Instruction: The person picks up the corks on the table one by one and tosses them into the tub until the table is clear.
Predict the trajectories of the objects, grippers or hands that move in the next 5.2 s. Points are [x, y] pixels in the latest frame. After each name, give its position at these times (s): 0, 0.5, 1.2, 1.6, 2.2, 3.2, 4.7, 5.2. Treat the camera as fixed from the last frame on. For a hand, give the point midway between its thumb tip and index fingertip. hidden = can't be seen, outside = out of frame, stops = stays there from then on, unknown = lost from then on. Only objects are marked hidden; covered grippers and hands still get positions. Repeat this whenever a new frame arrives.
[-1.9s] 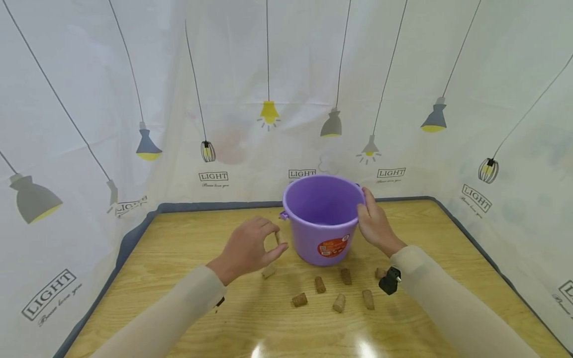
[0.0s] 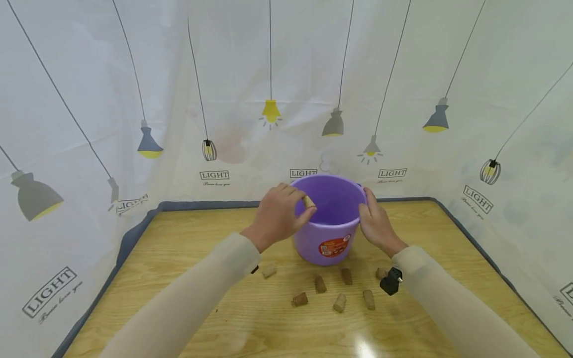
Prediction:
left hand: [310, 208] [312, 206] [312, 201] [306, 202] [295, 202] [280, 213] [269, 235] [270, 245]

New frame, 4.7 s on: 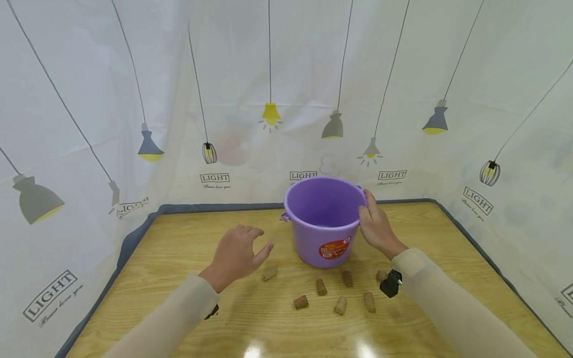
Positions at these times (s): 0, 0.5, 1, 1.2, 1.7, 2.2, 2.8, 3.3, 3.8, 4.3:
light tan cork: [269, 273] [269, 273] [269, 273] [270, 273] [270, 273] [271, 273] [271, 273] [270, 269] [272, 259] [277, 248]
left hand: [269, 237] [270, 247] [273, 258] [274, 261] [271, 268] [269, 271] [269, 270] [270, 266] [274, 257] [278, 248]

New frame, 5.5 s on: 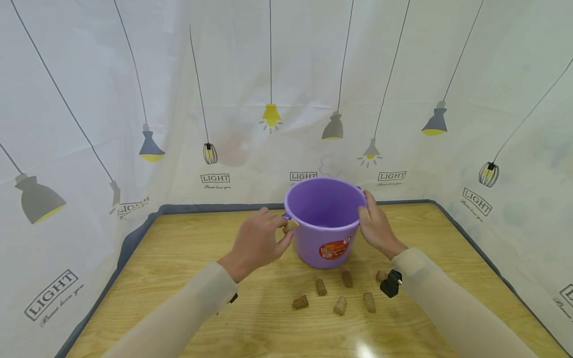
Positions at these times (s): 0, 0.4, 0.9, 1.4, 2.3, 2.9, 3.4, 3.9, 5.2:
light tan cork: [290, 227] [296, 217] [304, 211] [308, 206] [315, 217] [319, 224] stops
left hand: [290, 229] [295, 221] [301, 215] [304, 211] [313, 207] [312, 208] [308, 212] [302, 216] [298, 237]

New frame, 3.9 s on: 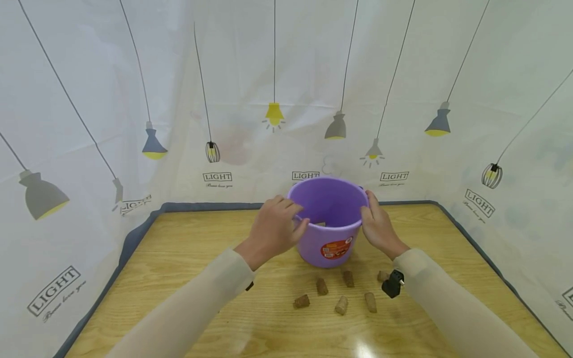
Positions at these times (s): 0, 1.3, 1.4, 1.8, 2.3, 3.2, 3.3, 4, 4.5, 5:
left hand: [304, 215] [300, 237] [300, 240] [299, 250] [298, 261] [301, 286] [300, 291] [299, 299] [299, 298] [303, 293]

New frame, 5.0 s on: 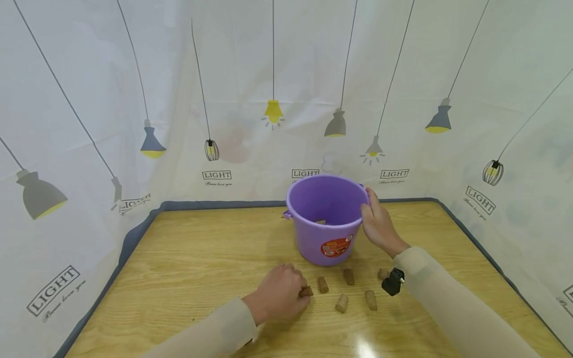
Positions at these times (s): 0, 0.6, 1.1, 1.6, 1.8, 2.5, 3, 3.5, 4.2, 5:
brown cork: [305, 291] [308, 275] [311, 265] [314, 254] [315, 250] [321, 232] [324, 214] [327, 208] [328, 203] hidden
left hand: [304, 292] [310, 276] [312, 265] [315, 255] [317, 251] [320, 233] [323, 217] [325, 211] [326, 206] [327, 203]

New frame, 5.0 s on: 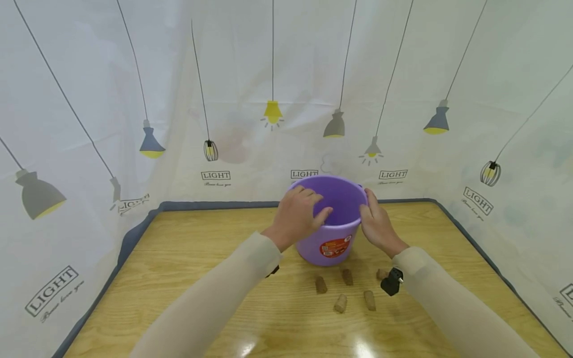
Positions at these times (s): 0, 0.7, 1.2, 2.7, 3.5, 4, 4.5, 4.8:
left hand: [325, 204] [313, 197] [305, 196] [297, 195] stops

